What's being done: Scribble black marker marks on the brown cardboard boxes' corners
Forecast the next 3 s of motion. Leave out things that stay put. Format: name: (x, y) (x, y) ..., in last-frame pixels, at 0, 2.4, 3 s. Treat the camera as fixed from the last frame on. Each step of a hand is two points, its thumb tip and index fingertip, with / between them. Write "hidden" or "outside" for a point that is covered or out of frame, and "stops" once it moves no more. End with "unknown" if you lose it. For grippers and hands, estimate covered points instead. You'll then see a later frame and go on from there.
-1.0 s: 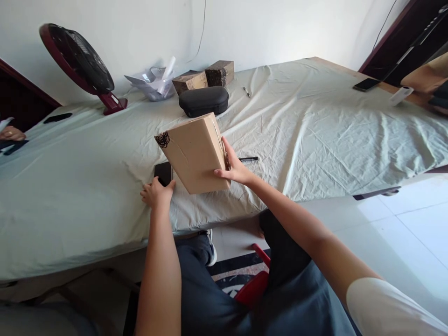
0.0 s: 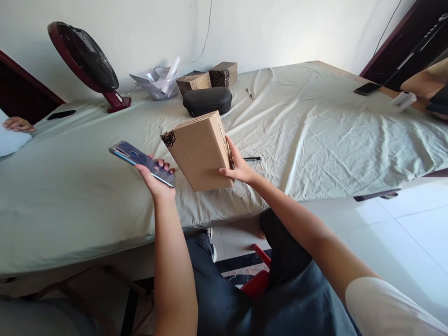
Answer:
brown cardboard box with scribbled corner: (200, 151) (212, 141) (210, 152)
black smartphone: (142, 163) (164, 182) (164, 182)
left hand: (140, 160)/(153, 159) (174, 163)/(191, 158) (191, 174)/(185, 159)

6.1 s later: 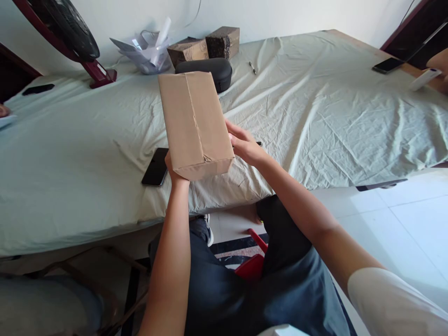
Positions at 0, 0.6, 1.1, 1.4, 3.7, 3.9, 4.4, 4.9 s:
brown cardboard box with scribbled corner: (196, 124) (204, 132) (204, 114) (195, 112) hidden hidden (183, 138) (181, 138)
black marker: (259, 144) (259, 144) (259, 144) (259, 144) (236, 141) (234, 141) (233, 142) (245, 148)
right hand: (225, 134)/(213, 116) (230, 124)/(229, 113) (223, 146)/(220, 131) (221, 147)/(221, 129) (233, 142)/(232, 144) (231, 141)/(232, 144) (230, 145)/(232, 143) (237, 145)/(231, 139)

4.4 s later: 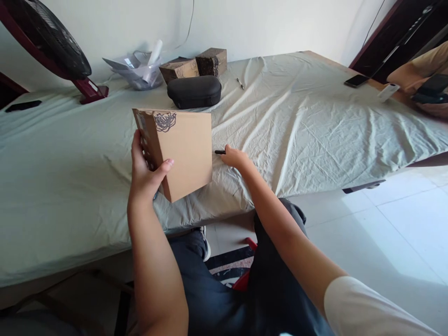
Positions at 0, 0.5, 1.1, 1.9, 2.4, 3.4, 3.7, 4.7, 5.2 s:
brown cardboard box with scribbled corner: (176, 151) (174, 152) (196, 154) (197, 164) (195, 158) (173, 150) (173, 151) (187, 152) (187, 152)
black smartphone: (139, 185) (139, 185) (139, 185) (139, 185) (139, 185) (139, 185) (139, 185) (139, 185) (155, 178)
black marker: (225, 152) (237, 158) (251, 114) (212, 144) (240, 114) (244, 155) (236, 153) stops
left hand: (174, 163)/(139, 130) (169, 165)/(136, 134) (185, 162)/(160, 133) (188, 166)/(163, 131) (177, 167)/(159, 132) (165, 165)/(137, 137) (165, 165)/(137, 136) (160, 156)/(167, 141) (166, 180)/(146, 172)
right hand: (222, 155)/(224, 153) (229, 155)/(223, 150) (234, 92)/(217, 95) (194, 138)/(193, 140) (226, 98)/(229, 99) (246, 160)/(240, 156) (240, 157)/(234, 154) (216, 154)/(202, 139) unknown

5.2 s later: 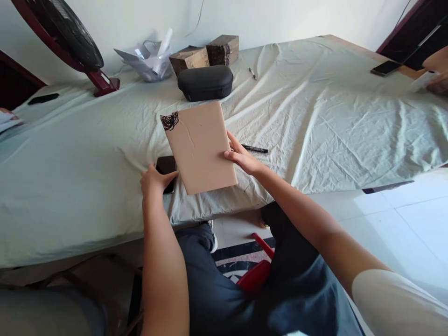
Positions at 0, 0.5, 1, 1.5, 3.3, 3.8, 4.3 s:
brown cardboard box with scribbled corner: (199, 146) (199, 147) (199, 146) (200, 143) hidden (208, 140) (207, 123)
black smartphone: (166, 172) (149, 158) (153, 156) (161, 163) (156, 174) stops
left hand: (176, 174)/(157, 165) (160, 157)/(132, 143) (172, 157)/(139, 136) (171, 157)/(158, 154) unknown

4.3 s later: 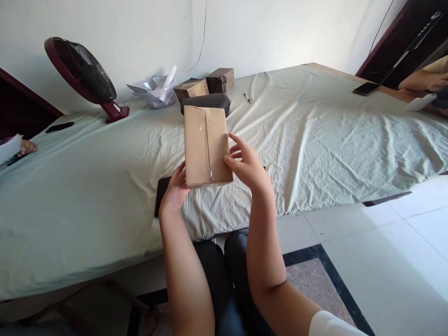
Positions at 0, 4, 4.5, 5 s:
brown cardboard box with scribbled corner: (207, 147) hidden (208, 176) (209, 174)
black marker: (265, 169) (265, 169) (247, 174) (267, 139)
right hand: (226, 157)/(226, 133) (255, 173)/(248, 148) (243, 170)/(244, 150) (260, 134)/(248, 128)

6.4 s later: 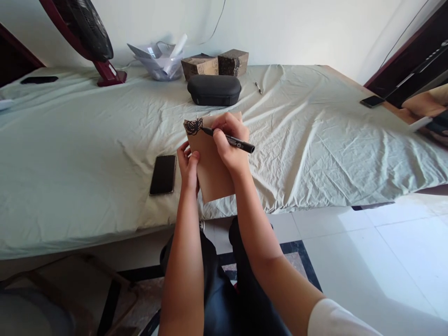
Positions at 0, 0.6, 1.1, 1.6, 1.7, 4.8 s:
brown cardboard box with scribbled corner: (212, 161) (212, 161) (213, 160) (213, 160) (212, 160) (202, 123)
black marker: (229, 139) (226, 141) (234, 137) (219, 138) (229, 130) hidden
left hand: (198, 151)/(189, 144) (196, 149)/(189, 143) (197, 149)/(189, 141) (197, 148)/(189, 143) (197, 148)/(189, 143) (178, 172)/(152, 165)
right hand: (213, 131)/(210, 134) (212, 131)/(212, 135) (218, 127)/(221, 131) (204, 133)/(205, 131) (215, 122)/(214, 118) (214, 139)/(224, 125)

